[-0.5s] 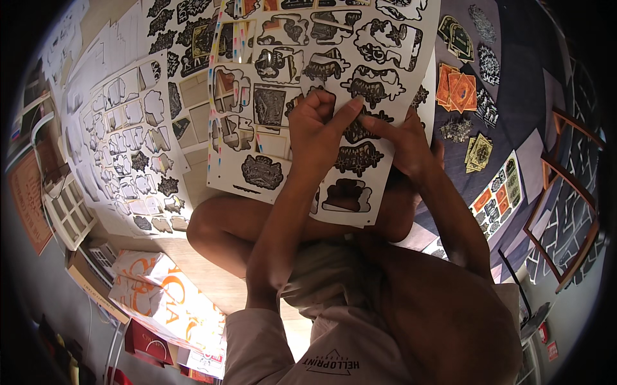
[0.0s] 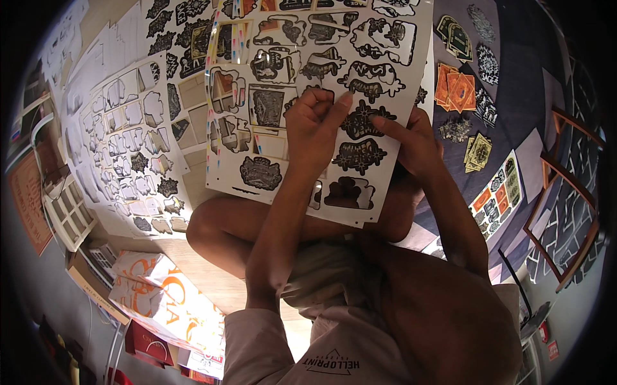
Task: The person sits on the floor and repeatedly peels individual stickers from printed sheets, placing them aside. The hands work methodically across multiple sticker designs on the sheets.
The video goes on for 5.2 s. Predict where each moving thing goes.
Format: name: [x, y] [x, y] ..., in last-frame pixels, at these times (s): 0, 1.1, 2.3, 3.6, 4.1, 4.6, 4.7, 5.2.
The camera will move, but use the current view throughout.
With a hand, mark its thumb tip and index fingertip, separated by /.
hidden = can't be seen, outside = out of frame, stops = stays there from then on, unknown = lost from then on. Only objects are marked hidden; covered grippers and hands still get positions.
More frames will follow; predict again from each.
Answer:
white sheet of black die-cut stickers: [321, 101] [322, 103] [336, 109] [330, 119] [330, 110] stops
left hand: [349, 98]/[340, 103] [350, 101]/[340, 98] [383, 108]/[374, 102] [373, 122]/[375, 109] [374, 116]/[371, 97] [380, 129]/[370, 100] [381, 123]/[369, 101] [380, 123]/[374, 109]
right hand: [374, 120]/[368, 105] [379, 127]/[371, 109] [396, 130]/[385, 113] [395, 131]/[383, 114] [401, 117]/[387, 104] [396, 125]/[389, 124] [394, 123]/[385, 121] [391, 128]/[372, 115]

